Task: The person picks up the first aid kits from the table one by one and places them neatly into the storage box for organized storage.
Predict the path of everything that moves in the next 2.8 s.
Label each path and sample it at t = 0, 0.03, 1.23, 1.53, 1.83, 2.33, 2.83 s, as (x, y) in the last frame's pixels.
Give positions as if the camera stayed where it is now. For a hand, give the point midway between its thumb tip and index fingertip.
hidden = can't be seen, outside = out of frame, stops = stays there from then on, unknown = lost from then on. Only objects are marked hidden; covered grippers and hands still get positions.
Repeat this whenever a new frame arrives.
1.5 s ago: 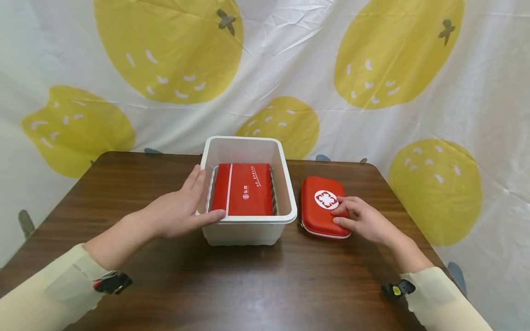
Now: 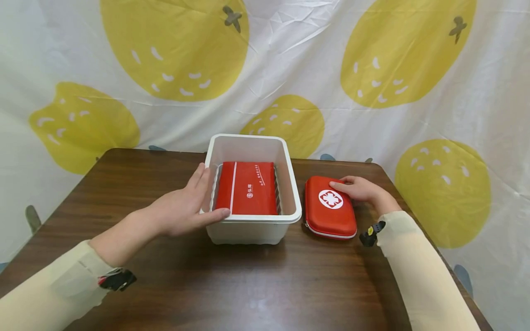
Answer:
red zippered first aid case with round white emblem: (330, 207) (330, 207) (332, 206) (333, 205) (334, 205) (335, 201) (334, 195)
right hand: (334, 183) (334, 184) (329, 173) (331, 173) (332, 175) (334, 171) (334, 164)

